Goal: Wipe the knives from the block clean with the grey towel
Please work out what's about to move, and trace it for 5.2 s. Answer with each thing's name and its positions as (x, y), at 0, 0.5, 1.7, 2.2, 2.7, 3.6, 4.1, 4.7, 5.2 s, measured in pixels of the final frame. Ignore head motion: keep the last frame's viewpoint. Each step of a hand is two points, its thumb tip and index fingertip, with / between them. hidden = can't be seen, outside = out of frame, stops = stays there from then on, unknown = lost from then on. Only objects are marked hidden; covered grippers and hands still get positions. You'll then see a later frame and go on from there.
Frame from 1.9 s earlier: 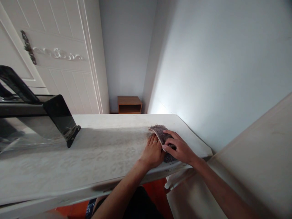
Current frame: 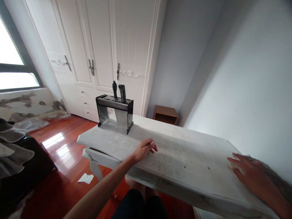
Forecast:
black and clear knife block with knives: (115, 113) (115, 113) (129, 114) (157, 117) (184, 122) (224, 129) (232, 132) stops
left hand: (156, 142)/(154, 148) (100, 117)/(100, 120) (113, 110)/(111, 117) (145, 114)/(143, 119) (170, 119)/(170, 120) (205, 127)/(204, 125) (215, 130)/(212, 129) (211, 137)/(209, 125) (188, 136)/(191, 131)
right hand: (231, 166)/(224, 159) (160, 133)/(159, 129) (139, 120)/(140, 111) unknown

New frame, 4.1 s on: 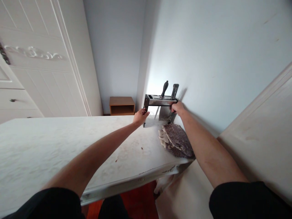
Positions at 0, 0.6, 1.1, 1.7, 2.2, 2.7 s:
left hand: (149, 113)/(147, 111) (148, 119)/(146, 109) (130, 125)/(132, 119) (92, 128)/(92, 130) (77, 126)/(75, 132) (75, 124)/(74, 131)
right hand: (171, 110)/(170, 108) (170, 111)/(172, 112) (159, 124)/(161, 124) (115, 129)/(117, 132) (101, 131)/(102, 134) (99, 133)/(100, 136)

